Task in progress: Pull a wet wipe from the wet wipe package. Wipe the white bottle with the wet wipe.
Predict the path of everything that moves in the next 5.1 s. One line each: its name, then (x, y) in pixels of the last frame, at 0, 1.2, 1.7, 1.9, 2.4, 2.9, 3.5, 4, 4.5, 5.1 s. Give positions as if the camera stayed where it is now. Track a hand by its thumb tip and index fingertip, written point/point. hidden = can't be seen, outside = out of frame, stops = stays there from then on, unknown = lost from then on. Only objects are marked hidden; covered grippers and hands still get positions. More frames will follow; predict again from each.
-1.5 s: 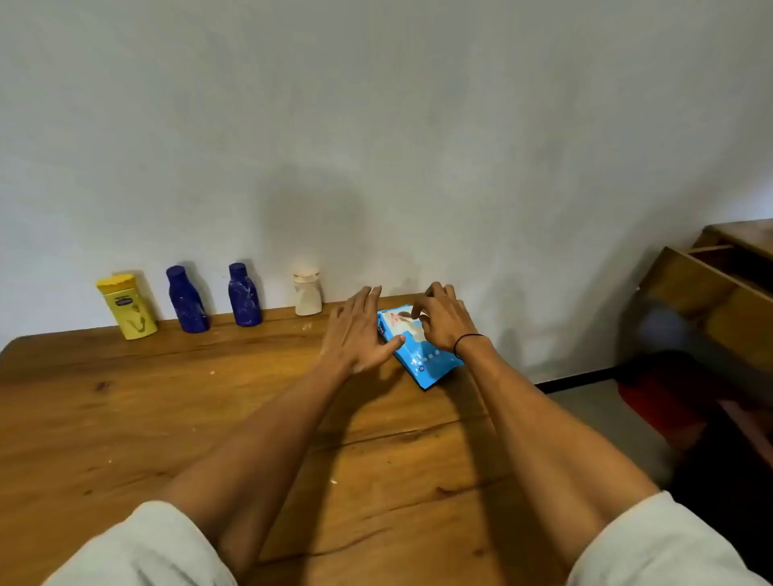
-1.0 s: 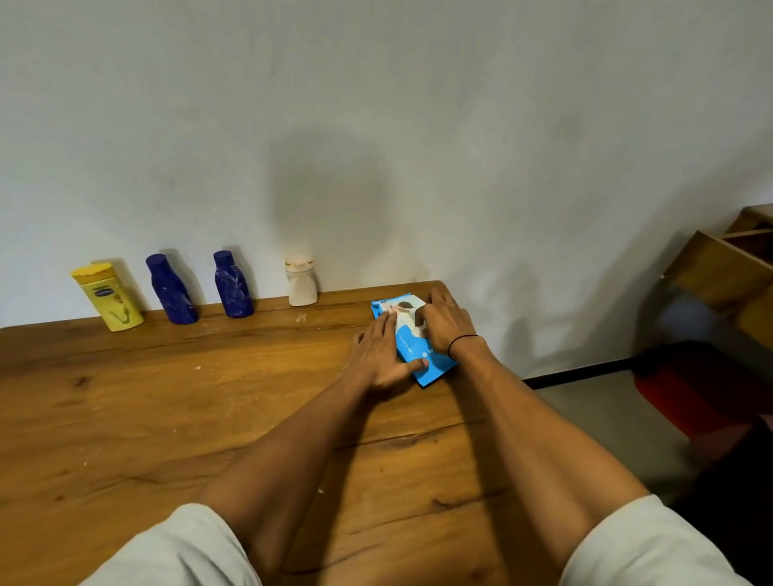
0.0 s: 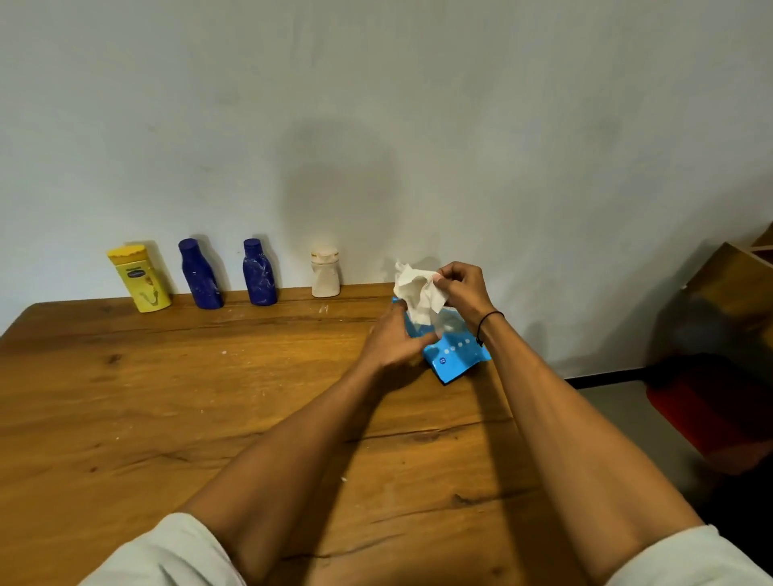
white wet wipe: (418, 292) (399, 320) (399, 358) (401, 367) (399, 380) (416, 333) (351, 324) (358, 316) (352, 303) (361, 287)
white bottle: (325, 273) (325, 273) (325, 273) (325, 273) (325, 273) (325, 273) (325, 273) (325, 273) (327, 274) (324, 302)
left hand: (441, 333)/(423, 307) (372, 319)/(363, 312) (405, 328)/(399, 322) (418, 338)/(415, 319) (425, 350)/(417, 335) (416, 308)/(403, 302) (356, 291)/(357, 298) (322, 274)/(320, 269) (330, 259)/(326, 241) (316, 270)/(316, 259)
right hand: (434, 279)/(435, 284) (442, 323)/(439, 323) (439, 328)/(439, 314) (445, 326)/(446, 308) (449, 332)/(467, 293) (436, 315)/(444, 299) (351, 316)/(352, 307) (362, 280)/(362, 291) (355, 282)/(369, 282) (371, 274)/(372, 266)

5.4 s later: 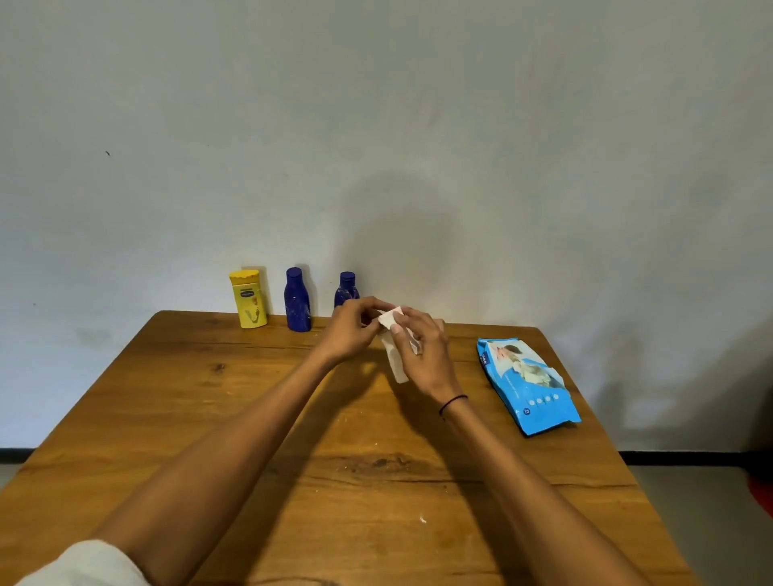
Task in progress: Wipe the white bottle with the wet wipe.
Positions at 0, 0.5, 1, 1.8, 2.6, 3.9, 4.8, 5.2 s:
white wet wipe: (396, 326) (392, 339) (396, 332) (370, 364) (367, 366) (376, 333) (370, 367) (396, 343)
white bottle: (397, 356) (398, 366) (393, 368) (389, 337) (387, 364) (374, 363) (369, 343) (371, 348)
left hand: (387, 319)/(392, 306) (384, 330)/(386, 317) (380, 334)/(383, 321) (366, 324)/(368, 319) (370, 328)/(376, 317) (364, 321)/(363, 319) (351, 313)/(347, 316) (347, 311)/(342, 316)
right hand: (397, 326)/(396, 311) (397, 324)/(404, 321) (404, 323)/(397, 332) (376, 389)/(362, 350) (395, 344)/(365, 356) (390, 333)/(376, 357) (363, 368)/(370, 354) (400, 343)/(383, 351)

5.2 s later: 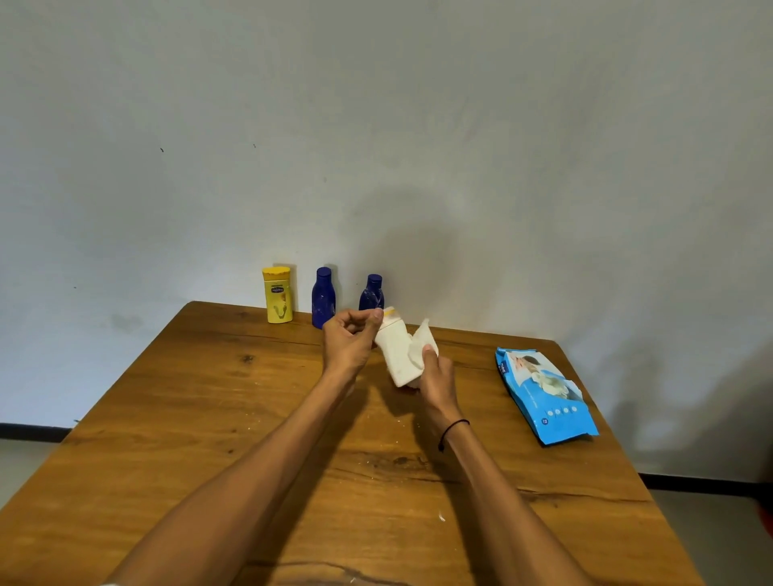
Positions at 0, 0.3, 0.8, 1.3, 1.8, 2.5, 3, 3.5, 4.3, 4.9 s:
white wet wipe: (422, 346) (416, 373) (402, 382) (418, 386) (434, 360) (433, 344) (426, 349) (389, 355) (388, 355) (396, 352)
white bottle: (397, 349) (394, 342) (392, 340) (402, 344) (406, 347) (402, 345) (398, 350) (421, 347) (411, 363) (391, 386)
left hand: (377, 311)/(371, 316) (366, 311)/(362, 317) (364, 311)/(357, 317) (376, 323)/(366, 325) (384, 350)/(379, 328) (378, 350)/(371, 334) (374, 356)/(368, 343) (387, 352)/(380, 351) (386, 357)/(385, 334) (383, 362)/(388, 344)
right hand: (426, 346)/(408, 353) (419, 351)/(427, 333) (420, 346)/(406, 343) (440, 342)/(413, 352) (442, 355)/(433, 341) (424, 354)/(426, 336) (439, 360)/(439, 343) (386, 383)/(392, 332) (394, 378)/(394, 329) (402, 355)/(403, 357)

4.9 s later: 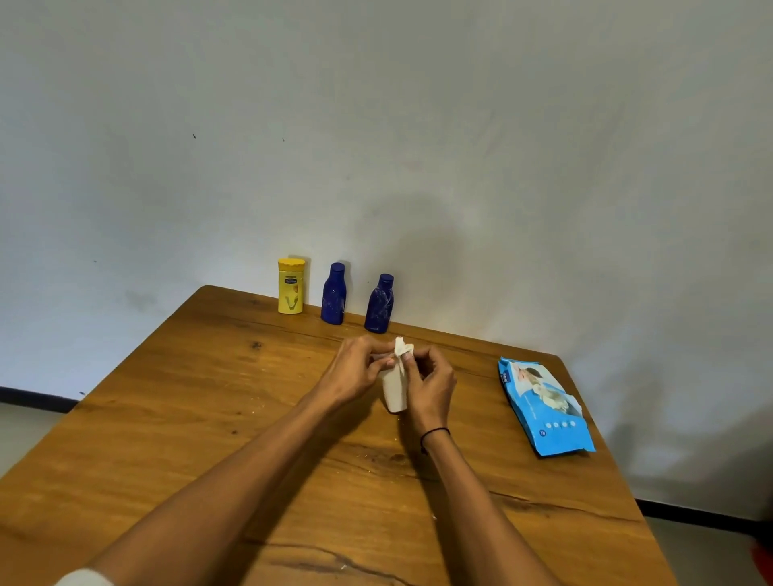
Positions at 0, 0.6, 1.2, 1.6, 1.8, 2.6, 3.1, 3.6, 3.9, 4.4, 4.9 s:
white wet wipe: (402, 350) (400, 354) (403, 357) (380, 354) (380, 363) (375, 358) (388, 361) (385, 354) (391, 350) (365, 354) (365, 349)
white bottle: (395, 383) (395, 387) (387, 383) (376, 386) (363, 379) (357, 368) (366, 372) (368, 364) (371, 364) (374, 356) (378, 355)
left hand: (389, 359)/(395, 343) (390, 362)/(400, 352) (375, 376)/(404, 350) (375, 373)/(383, 348) (368, 365)/(370, 330) (353, 373)/(358, 346) (353, 373)/(352, 346) (357, 367)/(355, 339) (360, 365)/(350, 335) (358, 363)/(346, 343) (361, 360)/(355, 343)
right hand: (408, 354)/(409, 356) (408, 362)/(405, 353) (399, 361)/(385, 363) (373, 358)/(358, 358) (378, 373)/(366, 372) (374, 375)/(387, 349) (390, 386)/(401, 347) (391, 378)/(393, 337) (393, 374)/(409, 330) (378, 370)/(374, 351) (378, 381)/(376, 345)

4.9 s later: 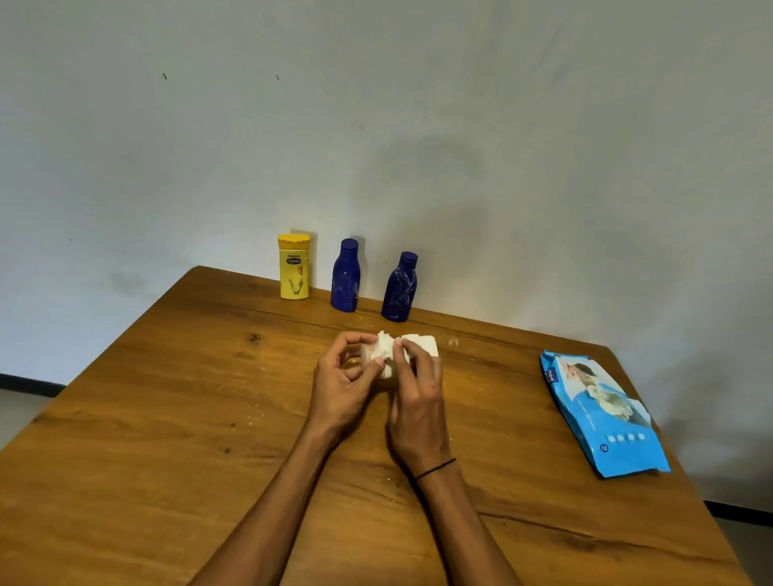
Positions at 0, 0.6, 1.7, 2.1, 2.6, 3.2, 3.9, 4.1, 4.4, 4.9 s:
white wet wipe: (385, 346) (423, 343) (413, 342) (401, 342) (402, 341) (435, 338) (405, 345) (405, 343) (366, 354) (411, 349)
left hand: (381, 360)/(374, 338) (379, 356)/(386, 348) (385, 348)/(390, 354) (375, 342)/(387, 340) (375, 344)/(385, 340) (380, 350)/(395, 347) (401, 356)/(403, 363) (388, 349)/(398, 379) (353, 335)/(382, 368) (356, 339)/(382, 359)
right hand: (402, 384)/(399, 341) (431, 374)/(433, 345) (410, 376)/(417, 345) (394, 381)/(406, 344) (400, 381)/(409, 345) (437, 372)/(436, 339) (403, 378)/(410, 343) (391, 381)/(404, 348) (371, 387)/(376, 361) (405, 378)/(411, 354)

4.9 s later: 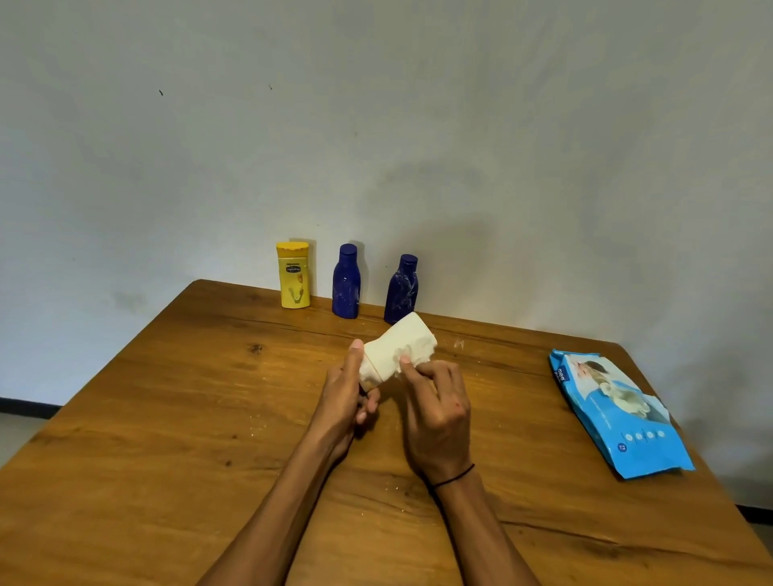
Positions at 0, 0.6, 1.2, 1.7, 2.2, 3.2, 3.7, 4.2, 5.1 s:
white wet wipe: (414, 352) (435, 361) (425, 349) (413, 372) (430, 372) (439, 354) (447, 350) (433, 360) (432, 350)
white bottle: (395, 348) (400, 364) (391, 366) (387, 366) (390, 357) (413, 381) (415, 373) (410, 377) (407, 371)
left hand: (358, 343)/(385, 363) (373, 343)/(385, 355) (358, 344)/(372, 363) (361, 343)/(371, 363) (391, 362)/(385, 344) (404, 365)/(421, 356) (429, 381)/(414, 367) (399, 364)/(420, 367) (407, 361)/(414, 344)
right hand: (410, 381)/(414, 356) (447, 363)/(444, 348) (432, 366)/(430, 344) (419, 382)/(415, 364) (419, 362)/(421, 351) (428, 353)/(422, 338) (454, 345)/(429, 332) (420, 355)/(414, 336) (436, 343)/(440, 333)

